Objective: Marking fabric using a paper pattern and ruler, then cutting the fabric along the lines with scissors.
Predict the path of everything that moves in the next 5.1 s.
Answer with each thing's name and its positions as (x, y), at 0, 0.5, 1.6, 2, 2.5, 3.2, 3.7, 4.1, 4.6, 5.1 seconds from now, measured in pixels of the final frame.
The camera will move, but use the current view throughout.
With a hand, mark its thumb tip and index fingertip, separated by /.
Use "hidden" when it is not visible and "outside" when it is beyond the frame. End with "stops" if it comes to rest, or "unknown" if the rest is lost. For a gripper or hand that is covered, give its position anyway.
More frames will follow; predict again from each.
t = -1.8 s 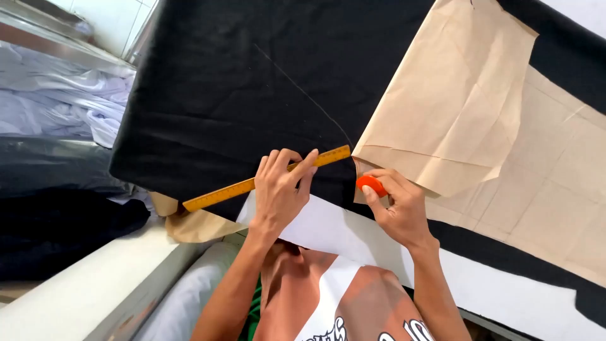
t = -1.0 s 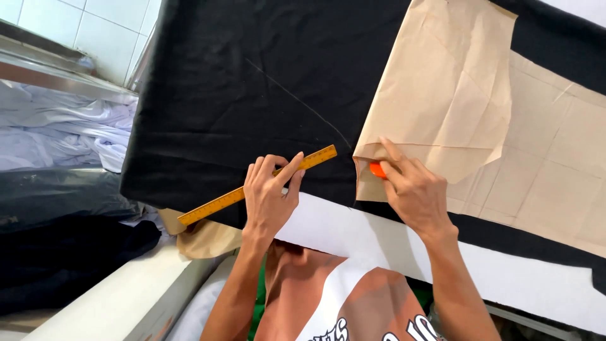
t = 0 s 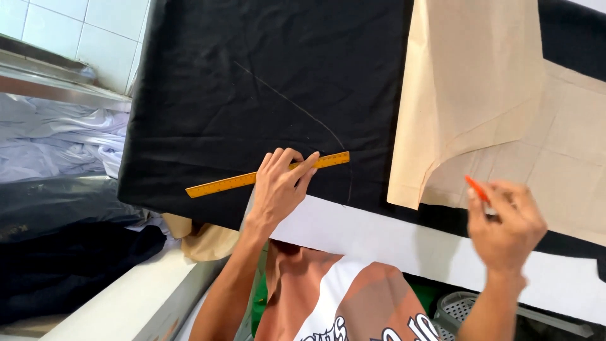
orange tailor's chalk: (477, 189) (362, 175) (355, 173) (348, 169) (346, 168) (366, 190) (366, 192) (363, 191) (351, 187) (345, 186)
left hand: (312, 166)/(318, 154) (316, 165)/(320, 158) (314, 166)/(319, 158) (313, 165)/(319, 157) (313, 165)/(319, 158) (315, 172)/(319, 169) (318, 176)/(322, 171) (316, 175)/(320, 175) (314, 175)/(322, 172) (314, 175)/(323, 171)
right hand: (470, 188)/(481, 185) (359, 176)/(362, 188) (352, 171)/(358, 185) (345, 168)/(351, 177) (341, 167)/(349, 178) (366, 188)/(366, 206) (365, 191)/(364, 203) (363, 191)/(362, 205) (349, 185)/(349, 198) (343, 182)/(345, 199)

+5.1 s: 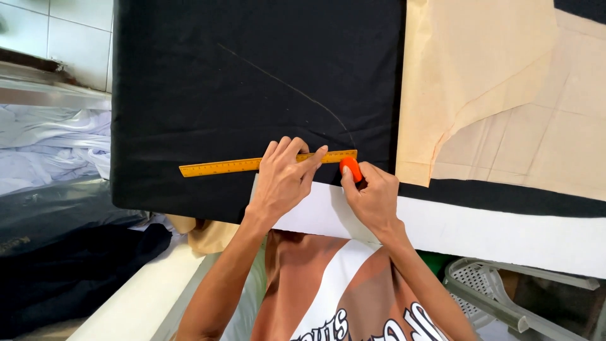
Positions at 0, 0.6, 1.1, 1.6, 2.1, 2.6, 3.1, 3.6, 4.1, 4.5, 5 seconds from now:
yellow ruler: (269, 164) (268, 162) (272, 171) (274, 171) (274, 169) (273, 169) (270, 170) (270, 175) (327, 225) (390, 226) (472, 253)
orange tailor's chalk: (350, 170) (382, 184) (371, 188) (369, 188) (354, 184) (352, 183) (349, 183) (385, 202) (373, 230) (369, 252) (450, 260)
left hand: (316, 161)/(326, 156) (315, 160)/(325, 155) (318, 173)/(328, 165) (319, 172)/(329, 164) (320, 171)/(331, 164) (319, 171)/(330, 165) (317, 171)/(330, 165) (316, 175)/(328, 171) (355, 219)/(365, 204) (391, 238)/(390, 232) (386, 239)/(383, 237)
right hand: (347, 166)/(351, 183) (382, 184)/(385, 204) (371, 186)/(372, 202) (369, 188)/(368, 198) (352, 182)/(355, 197) (349, 180)/(353, 198) (347, 179)/(353, 199) (382, 202)/(386, 219) (361, 232)/(362, 227) (355, 242)/(342, 240) (465, 250)/(449, 249)

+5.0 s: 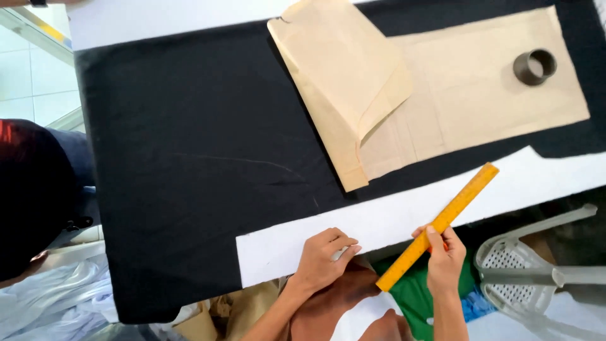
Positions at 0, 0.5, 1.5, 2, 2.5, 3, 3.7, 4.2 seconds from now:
yellow ruler: (437, 226) (475, 201) (447, 155) (427, 160) (382, 169) (337, 189) (231, 145) (232, 143)
orange tailor's chalk: (421, 239) (485, 217) (464, 169) (443, 174) (396, 184) (349, 207) (240, 143) (243, 145)
brown paper pattern: (417, 95) (417, 95) (402, 101) (377, 102) (354, 108) (336, 109) stops
left hand: (358, 245)/(355, 245) (384, 117)/(410, 82) (239, 149)/(204, 156) (212, 161)/(177, 171) (225, 165)/(206, 157) (177, 159)/(157, 165) (162, 163)/(159, 165) (159, 162)/(157, 164)
right hand: (431, 227)/(420, 232) (465, 201)/(458, 204) (438, 162)/(430, 164) (417, 168)/(410, 166) (372, 178)/(368, 176) (325, 197)/(325, 195) (226, 149)/(230, 157) (227, 149)/(231, 156)

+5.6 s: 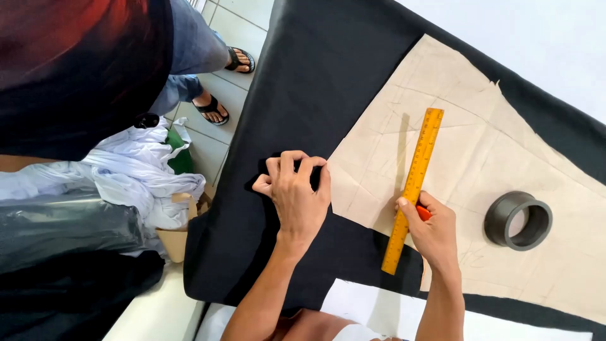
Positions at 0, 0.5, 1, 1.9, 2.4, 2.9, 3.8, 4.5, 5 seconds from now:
yellow ruler: (413, 191) (399, 162) (391, 155) (392, 154) (401, 130) (388, 115) (383, 110) stops
orange tailor's chalk: (423, 212) (418, 185) (414, 177) (340, 151) (360, 163) (356, 161) (313, 125) (337, 114) (340, 108)
left hand: (320, 167)/(321, 167) (321, 165)/(319, 163) (337, 173)/(336, 162) (336, 160)/(341, 165) (361, 166)/(353, 165) (359, 163)/(352, 163) (319, 126)/(311, 132) (340, 118)/(329, 124) (345, 111)/(331, 116)
right hand: (401, 199)/(398, 205) (382, 168)/(419, 144) (377, 177)/(405, 149) (370, 172)/(402, 134) (379, 147)/(413, 109) (365, 134)/(396, 92) (358, 132)/(392, 88) (361, 137)/(395, 88) (361, 138)/(395, 88)

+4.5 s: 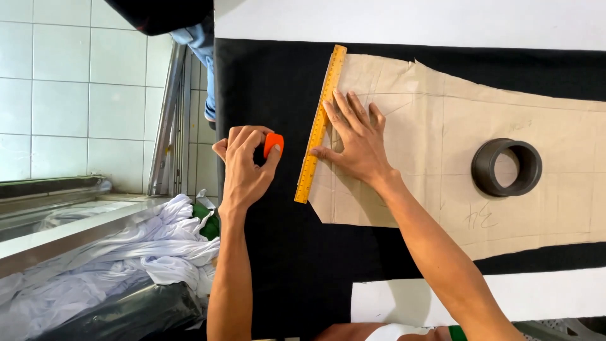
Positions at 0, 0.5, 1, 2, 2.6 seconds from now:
orange tailor's chalk: (274, 145) (274, 139) (314, 51) (309, 109) (293, 187)
left hand: (277, 147)/(270, 155) (279, 140)/(270, 148) (312, 51)/(312, 27) (313, 115)/(312, 92) (298, 189)/(296, 170)

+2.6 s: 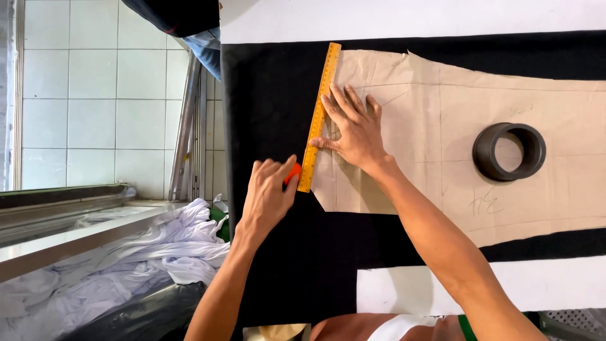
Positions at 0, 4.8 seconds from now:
yellow ruler: (319, 117) outside
left hand: (298, 176)/(296, 158) (340, 311)/(342, 306)

